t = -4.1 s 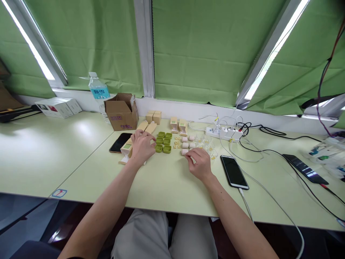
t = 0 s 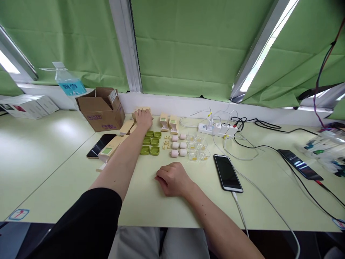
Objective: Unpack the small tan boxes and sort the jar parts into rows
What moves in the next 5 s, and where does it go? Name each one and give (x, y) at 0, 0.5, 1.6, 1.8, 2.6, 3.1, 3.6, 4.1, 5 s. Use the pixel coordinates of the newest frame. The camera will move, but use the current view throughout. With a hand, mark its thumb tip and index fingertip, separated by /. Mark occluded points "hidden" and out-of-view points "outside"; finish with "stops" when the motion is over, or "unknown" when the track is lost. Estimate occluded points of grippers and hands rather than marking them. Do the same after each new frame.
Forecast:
small tan box with green label: (146, 112) (152, 120) (156, 178) (158, 177) (162, 174) (163, 171) (161, 172) (162, 169) (156, 173)
green square jar lid: hidden hidden hidden hidden hidden hidden (162, 175) (163, 174) (179, 169)
left hand: (151, 118)/(147, 113) (153, 126)/(148, 114) (155, 188)/(161, 179) (156, 184)/(160, 178) (166, 181)/(159, 169) (164, 181)/(163, 172) (164, 181)/(158, 162) (164, 181)/(157, 161) (160, 178)/(150, 159)
right hand: (158, 178)/(162, 181) (175, 159)/(173, 162) (166, 186)/(159, 169) (167, 183)/(162, 166) (174, 155)/(174, 145) (176, 170)/(165, 166) (170, 169)/(167, 172) (168, 169)/(169, 172) (183, 163)/(185, 167)

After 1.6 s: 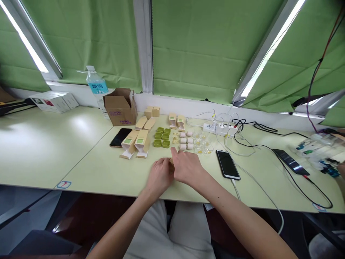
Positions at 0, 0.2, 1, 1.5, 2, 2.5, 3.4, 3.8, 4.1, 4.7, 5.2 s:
small tan box with green label: (171, 162) (173, 161) (176, 159) (177, 157) (176, 157) (176, 155) (172, 157) (173, 149) (181, 129) (181, 132) (188, 133)
green square jar lid: hidden hidden hidden hidden (176, 160) (176, 160) (189, 156) (186, 159) stops
left hand: (168, 172)/(173, 165) (169, 169)/(173, 164) (177, 167)/(172, 157) (176, 167)/(176, 159) (176, 167)/(172, 150) (176, 166)/(172, 149) (173, 164)/(166, 147) (172, 155)/(163, 139) (178, 124)/(180, 124) (182, 142)/(176, 125) (184, 149)/(186, 132)
right hand: (179, 168)/(173, 156) (179, 167)/(175, 154) (186, 145)/(186, 138) (186, 157)/(177, 154) (183, 155)/(180, 158) (180, 157)/(181, 159) (193, 151)/(194, 155) (189, 152)/(189, 150) (189, 130)/(187, 129) (187, 137)/(186, 133) (190, 136)/(187, 134)

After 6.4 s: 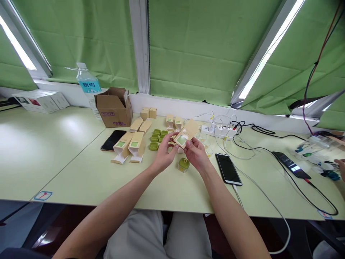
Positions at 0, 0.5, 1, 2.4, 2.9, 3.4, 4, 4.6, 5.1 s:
small tan box with green label: (184, 137) (180, 138) (183, 138) (186, 141) (182, 140) (143, 119) (142, 123) stops
green square jar lid: (184, 163) (184, 163) (184, 163) (184, 163) (184, 163) (184, 163) (184, 163) (182, 161) (202, 149)
clear plastic jar body: (183, 168) (183, 168) (183, 168) (183, 168) (183, 168) (183, 168) (183, 168) (181, 166) (178, 162)
left hand: (179, 144)/(179, 134) (180, 148)/(176, 135) (182, 144)/(177, 137) (184, 144)/(179, 145) (180, 142)/(174, 145) (140, 115)/(136, 120) (139, 125)/(137, 121) (182, 168)/(185, 155) (178, 167)/(179, 151)
right hand: (186, 141)/(185, 135) (183, 143)/(182, 135) (187, 139)/(188, 136) (184, 141)/(187, 139) (182, 142)/(183, 141) (187, 138)/(187, 136) (191, 140)/(190, 141) (186, 160)/(185, 163) (205, 143)/(204, 148)

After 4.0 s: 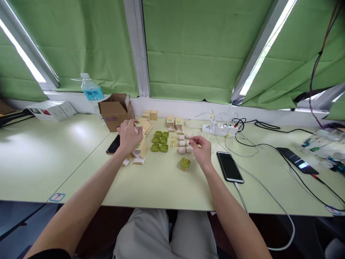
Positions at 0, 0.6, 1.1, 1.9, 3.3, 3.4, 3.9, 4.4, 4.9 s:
green square jar lid: (185, 163) (183, 161) (200, 149) (224, 145) (169, 146) (169, 147) (168, 147) stops
clear plastic jar body: (184, 168) (182, 166) (179, 162) (195, 160) (208, 162) stops
pale pink cylindrical insert: hidden hidden (195, 149) (217, 145) (174, 147) (175, 147) (173, 147) (173, 147) (186, 137)
left hand: (140, 128)/(138, 124) (183, 168)/(185, 155) (180, 167)/(180, 151) (196, 166)/(197, 156) (170, 149)/(168, 144) (169, 151)/(169, 143) (169, 146)/(171, 142) (167, 146)/(169, 144) (170, 149)/(168, 140)
right hand: (190, 141)/(189, 141) (187, 160)/(185, 163) (203, 143)/(204, 148) (228, 142)/(228, 147) (169, 150)/(170, 141) (171, 149)/(170, 141) (169, 151)/(170, 144) (172, 149)/(170, 144) (185, 139)/(187, 134)

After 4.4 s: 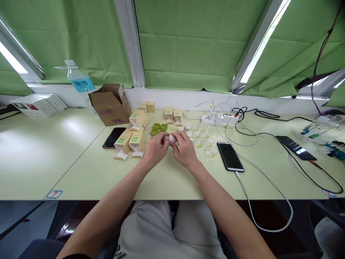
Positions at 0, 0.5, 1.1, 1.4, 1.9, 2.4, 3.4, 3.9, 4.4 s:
green square jar lid: (166, 139) (166, 136) (164, 133) (166, 134) (170, 136) (172, 143) (160, 130) (155, 128) (159, 133)
pale pink cylindrical insert: (172, 139) (186, 128) (190, 145) (190, 148) hidden hidden hidden hidden hidden
small yellow plastic clip: hidden hidden hidden hidden (170, 137) (174, 141) (184, 137) (172, 140) (175, 142)
left hand: (166, 137)/(168, 135) (169, 141)/(166, 132) (166, 138)/(163, 128) (167, 139)/(165, 129) (171, 142)/(169, 131) (173, 147)/(174, 137) (160, 134)/(160, 126) (157, 132)/(153, 123) (160, 137)/(158, 128)
right hand: (171, 140)/(169, 136) (185, 129)/(186, 124) (192, 148)/(188, 145) (192, 150)/(189, 145) (182, 138)/(177, 139) (176, 141)/(172, 144) (187, 135)/(185, 137) (174, 139)/(172, 142) (185, 137)/(182, 140)

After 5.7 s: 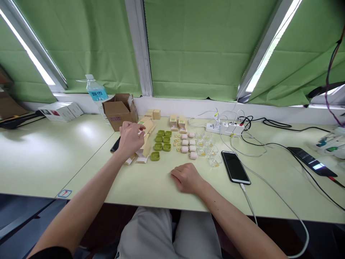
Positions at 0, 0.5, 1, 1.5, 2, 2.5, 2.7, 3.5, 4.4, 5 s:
small tan box with green label: (149, 114) (149, 114) (156, 119) (167, 127) (176, 178) (170, 179) (174, 177) (180, 162) (176, 160) (175, 163)
left hand: (144, 133)/(146, 130) (157, 117)/(151, 112) unknown
right hand: (176, 177)/(176, 179) (176, 180)/(175, 180) (175, 180)/(174, 179) (192, 160)/(188, 161) (186, 175)/(182, 166) (179, 182)/(172, 165) (183, 165)/(176, 152) (194, 157)/(183, 154) (182, 160)/(181, 160) (184, 154)/(182, 159)

